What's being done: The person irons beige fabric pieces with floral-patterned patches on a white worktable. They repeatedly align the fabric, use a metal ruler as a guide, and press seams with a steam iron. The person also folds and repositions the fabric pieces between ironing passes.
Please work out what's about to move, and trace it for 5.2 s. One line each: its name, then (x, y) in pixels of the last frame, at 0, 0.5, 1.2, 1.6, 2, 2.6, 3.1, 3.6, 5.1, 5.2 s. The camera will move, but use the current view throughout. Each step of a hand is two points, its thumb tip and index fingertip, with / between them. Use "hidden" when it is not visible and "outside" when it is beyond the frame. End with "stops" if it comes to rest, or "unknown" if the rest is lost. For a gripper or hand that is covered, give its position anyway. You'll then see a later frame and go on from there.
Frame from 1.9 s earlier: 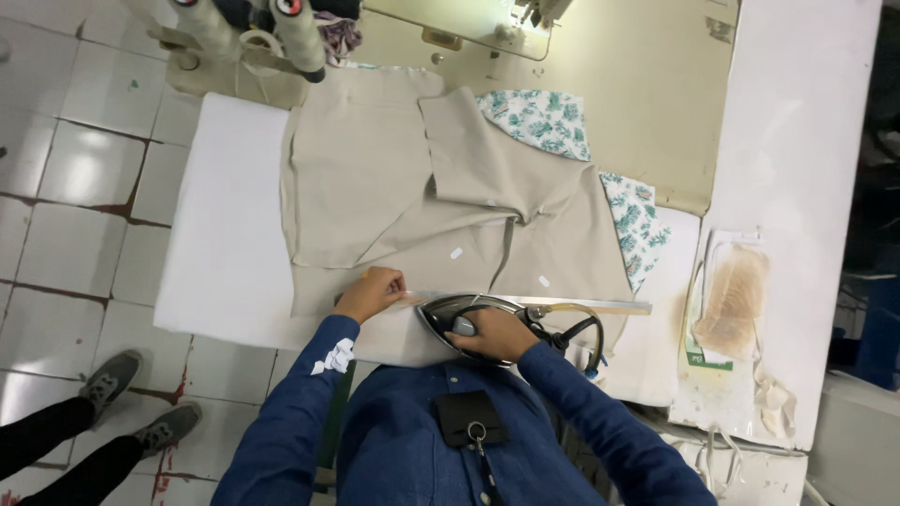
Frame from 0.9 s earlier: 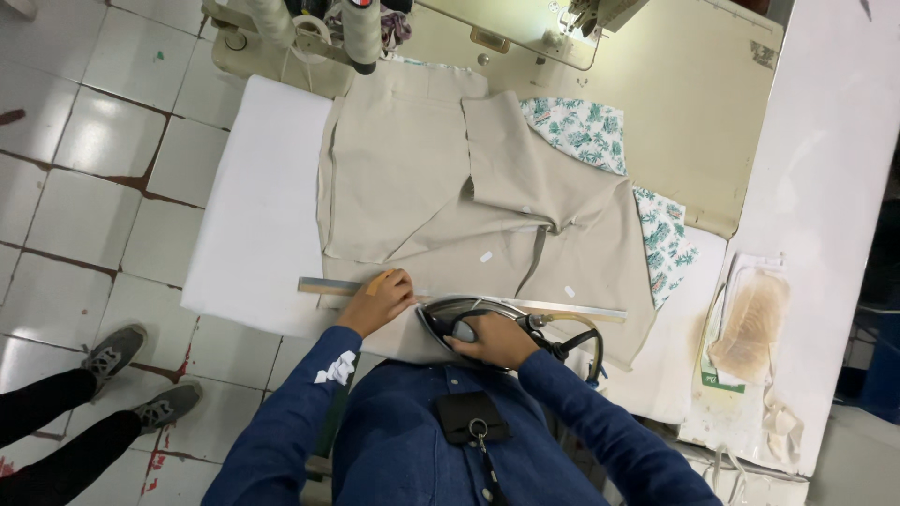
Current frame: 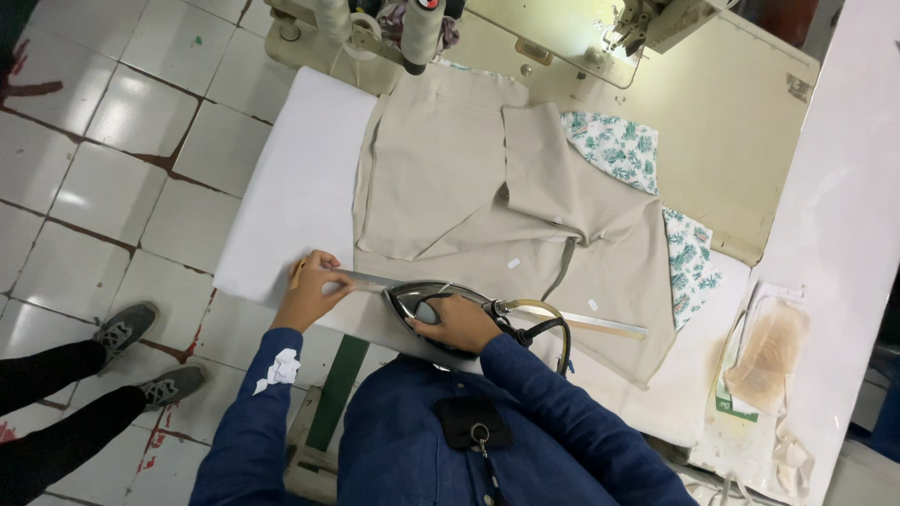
black and silver steam iron: (442, 316) (404, 304) (512, 338) (741, 396) (763, 374) (771, 375) stops
long metal ruler: (472, 302) (467, 302) (475, 303) (507, 289) (480, 363) (495, 362) stops
beige shorts with floral pockets: (517, 225) (517, 225) (517, 225) (517, 225) (517, 225) (516, 224) (532, 221) (536, 240) (574, 272) (575, 269)
left hand: (354, 290)/(349, 289) (335, 281)/(335, 277) (471, 293)/(472, 281) (548, 300)/(541, 293) (524, 377)/(525, 362) (471, 296)/(473, 291) (457, 118)/(440, 93) (439, 195)/(437, 179) (605, 240)/(614, 218) (605, 232)/(617, 208)
right hand: (404, 323)/(426, 320) (357, 317)/(384, 309) (464, 333)/(478, 310) (773, 357)/(749, 379) (810, 343)/(802, 370) (519, 196)/(509, 183) (526, 240)/(559, 193) (605, 156)/(626, 132) (627, 374)/(622, 368) (629, 376)/(625, 370)

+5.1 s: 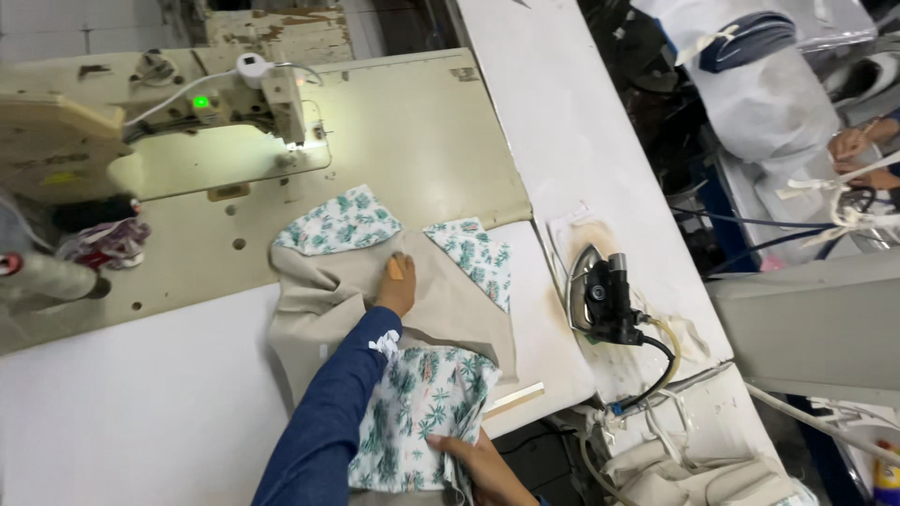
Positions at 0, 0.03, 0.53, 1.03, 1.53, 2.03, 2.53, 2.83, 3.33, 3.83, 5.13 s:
long metal ruler: (422, 433) (422, 433) (422, 433) (422, 433) (422, 433) (422, 433) (422, 433) (407, 446) (389, 408) stops
beige shorts with floral pockets: (394, 337) (393, 334) (424, 296) (349, 417) (353, 308) (345, 314) (360, 345) stops
left hand: (412, 286)/(409, 262) (409, 278)/(404, 254) (297, 252)/(284, 233) (141, 440)/(58, 449) (249, 388)/(208, 389) (165, 437)/(185, 465) (234, 470)/(208, 469) (374, 471)/(371, 457) (369, 429)/(351, 422) (438, 414)/(438, 403) (513, 380)/(517, 380)
right hand: (434, 425)/(457, 405) (438, 424)/(461, 403) (586, 340)/(589, 330) (539, 308)/(533, 266) (466, 314)/(486, 289) (494, 302)/(497, 314) (496, 378)/(501, 362) (432, 447)/(439, 435) (461, 388)/(455, 379) (533, 374)/(535, 363) (538, 370)/(540, 360)

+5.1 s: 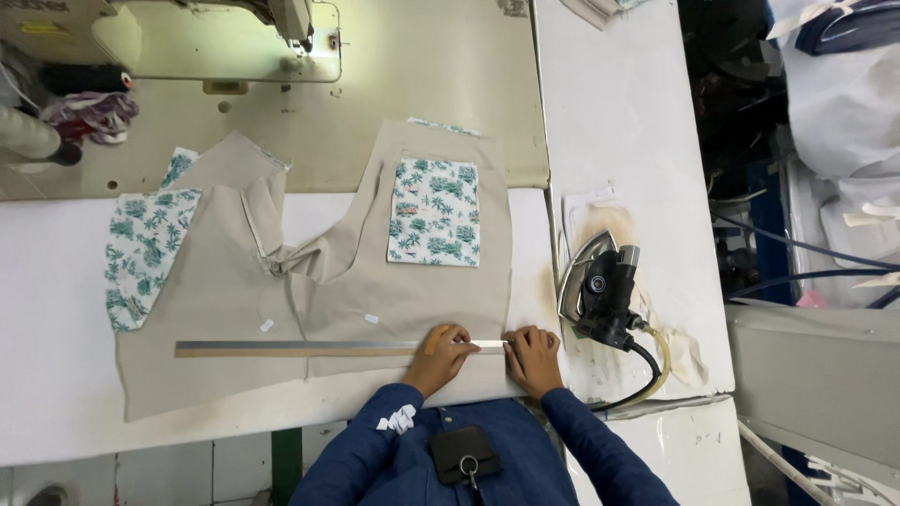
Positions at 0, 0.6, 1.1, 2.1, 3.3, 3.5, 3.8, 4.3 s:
black and silver steam iron: (599, 288) (594, 286) (599, 285) (508, 375) (376, 385) (352, 385) (340, 383) (310, 391)
long metal ruler: (352, 349) (355, 347) (360, 340) (340, 350) (345, 357) (346, 357) (329, 359) (326, 355)
left hand: (470, 352)/(475, 352) (467, 347)/(477, 351) (469, 343)/(478, 347) (423, 357)/(415, 356) (309, 365)/(304, 369) (310, 355)/(308, 357) (271, 383)/(252, 370) (232, 382)/(222, 385)
right hand: (504, 348)/(509, 339) (602, 254)/(636, 246) (628, 241)/(614, 267) (480, 395)/(499, 384) (328, 411)/(360, 399) (300, 414)/(337, 399) (285, 416)/(322, 400) (243, 425)/(284, 405)

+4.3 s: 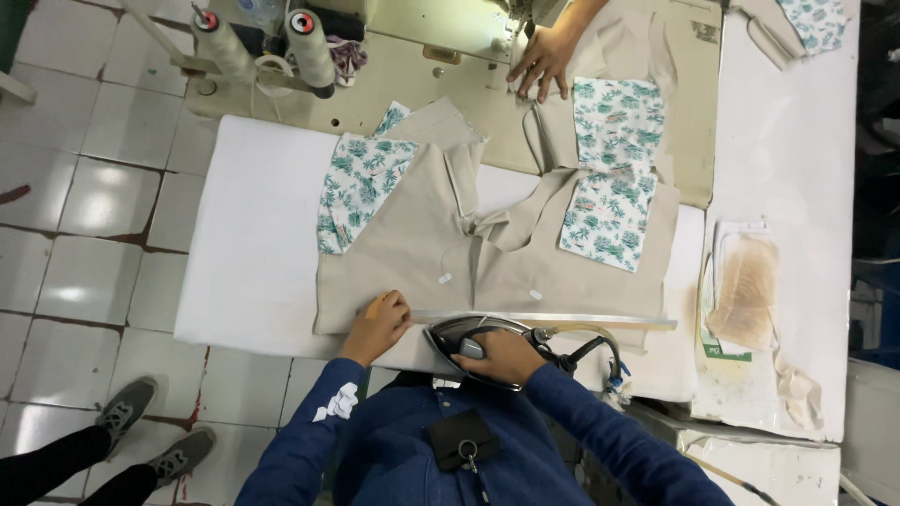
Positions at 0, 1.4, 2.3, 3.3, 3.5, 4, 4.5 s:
black and silver steam iron: (487, 347) (435, 344) (395, 344) (341, 329) (325, 331) (523, 346) (693, 389)
long metal ruler: (517, 319) (442, 321) (437, 319) (445, 317) (445, 317) (445, 316) (446, 304)
left hand: (413, 324)/(404, 324) (300, 324)/(293, 315) (324, 322)/(317, 326) (259, 397)/(256, 390) (246, 394)/(244, 391) (427, 301)/(430, 297) (462, 309)/(454, 309)
right hand: (451, 362)/(472, 354) (395, 355)/(419, 346) (357, 360)/(382, 353) (292, 356)/(322, 340) (273, 358)/(310, 346) (480, 349)/(494, 343) (708, 346)/(713, 382)

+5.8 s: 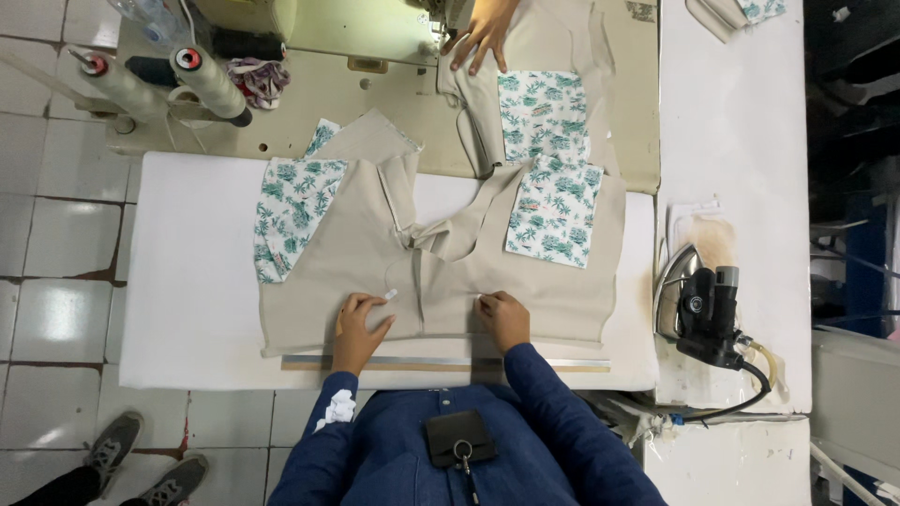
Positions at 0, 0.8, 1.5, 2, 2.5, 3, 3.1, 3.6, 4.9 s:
beige shorts with floral pockets: (439, 256) (439, 256) (439, 256) (439, 256) (439, 256) (439, 256) (439, 256) (438, 253) (407, 231)
small white sticker: (480, 298) (410, 294) (446, 258) (421, 278) (393, 300) (359, 327) (331, 299) hidden hidden
small white sticker: (390, 295) (390, 295) (392, 297) (393, 298) (391, 294) (367, 329) (335, 298) hidden hidden
left hand: (392, 314)/(384, 304) (387, 317)/(378, 292) (414, 302)/(422, 291) (385, 325)/(377, 277) (388, 327)/(378, 278) (376, 244)/(374, 232) (368, 203)/(371, 196) (358, 159)/(364, 152) (274, 186)/(263, 190)
right hand: (476, 307)/(481, 300) (415, 302)/(419, 297) (444, 257)/(446, 256) (398, 309)/(399, 300) (395, 304)/(397, 297) (352, 318)/(351, 313) (344, 312)/(334, 303) (570, 195)/(574, 173) (534, 238)/(526, 240)

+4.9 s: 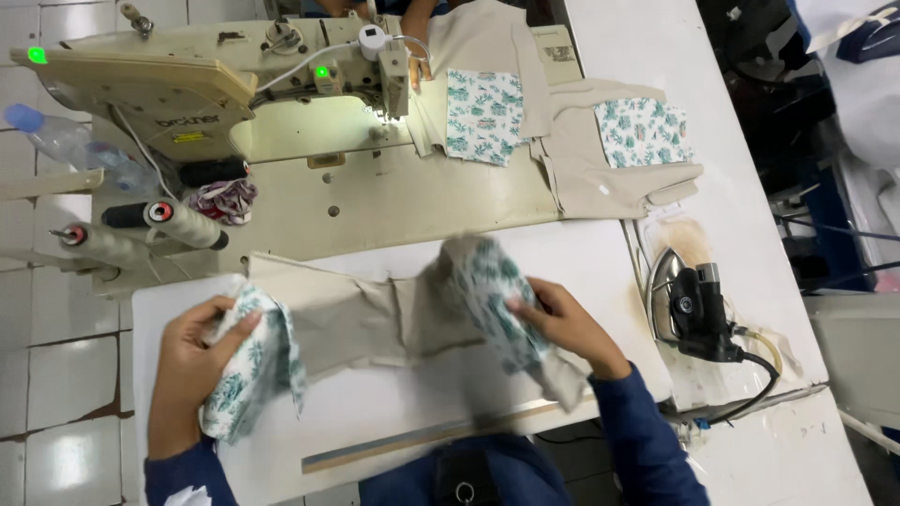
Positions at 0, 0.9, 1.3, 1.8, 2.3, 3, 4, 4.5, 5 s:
black and silver steam iron: (689, 305) (689, 305) (689, 305) (679, 327) (550, 266) (589, 323) (691, 302) (700, 300) (700, 300)
beige shorts with floral pockets: (394, 323) (419, 314) (439, 310) (436, 318) (428, 316) (433, 318) (425, 327) (449, 291) (456, 290)
left hand: (261, 318)/(252, 325) (476, 385)/(471, 366) (420, 370)/(410, 347) (405, 377)/(358, 379) (419, 371)/(392, 381) (439, 368)/(404, 375) (407, 375)/(368, 387) (528, 339)/(505, 307) (362, 387)/(351, 373)
right hand: (512, 303)/(506, 304) (484, 376)/(476, 354) (641, 308)/(652, 289) (656, 301)/(665, 311) (529, 240)/(547, 255) (567, 308)/(573, 308) (704, 250)/(697, 278) (618, 314)/(638, 292) (504, 343)/(522, 346)

